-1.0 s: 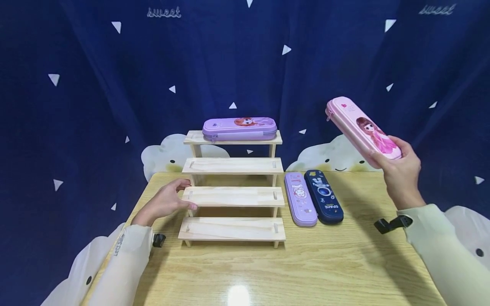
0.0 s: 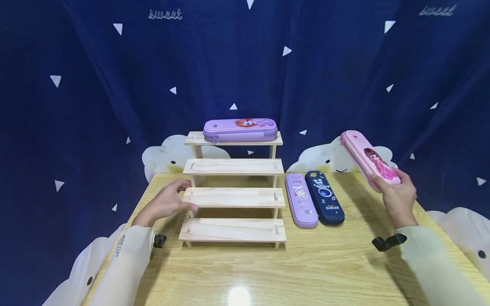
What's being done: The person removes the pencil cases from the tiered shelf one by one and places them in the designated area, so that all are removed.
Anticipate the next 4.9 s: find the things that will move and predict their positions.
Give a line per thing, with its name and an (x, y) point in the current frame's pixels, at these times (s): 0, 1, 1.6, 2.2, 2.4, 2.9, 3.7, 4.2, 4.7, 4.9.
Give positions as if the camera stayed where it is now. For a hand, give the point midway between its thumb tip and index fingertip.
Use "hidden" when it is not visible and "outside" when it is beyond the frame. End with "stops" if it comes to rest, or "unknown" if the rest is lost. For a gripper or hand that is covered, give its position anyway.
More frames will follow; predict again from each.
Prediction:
pink pencil case with princess picture: (370, 159) (359, 185) (351, 189) (345, 189) stops
right hand: (384, 171) (374, 194) (364, 198) (357, 200) (357, 200) (360, 197) (370, 143) (328, 117) (284, 117) (275, 119)

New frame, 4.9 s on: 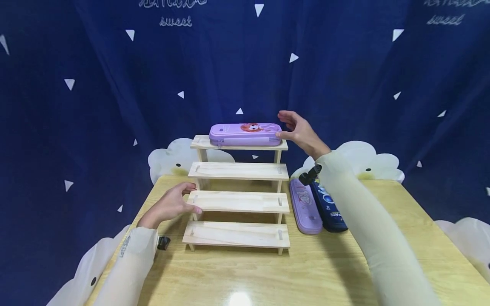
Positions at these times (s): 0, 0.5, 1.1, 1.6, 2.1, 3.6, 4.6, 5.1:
purple pencil case with red-haired girl picture: (246, 134) (246, 134) (246, 134) (247, 135) (251, 137) (299, 149) (349, 156) (373, 165)
right hand: (280, 123) (271, 128) (269, 133) (269, 136) (273, 137) (322, 152) (374, 165) (393, 175)

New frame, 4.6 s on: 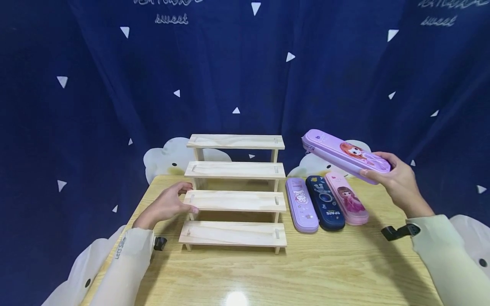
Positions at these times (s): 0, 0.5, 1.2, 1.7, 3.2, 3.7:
purple pencil case with red-haired girl picture: (345, 156) (368, 164) (382, 180) (379, 191) (367, 196) (367, 198)
right hand: (369, 164) (388, 174) (401, 191) (398, 201) (384, 206) (388, 190)

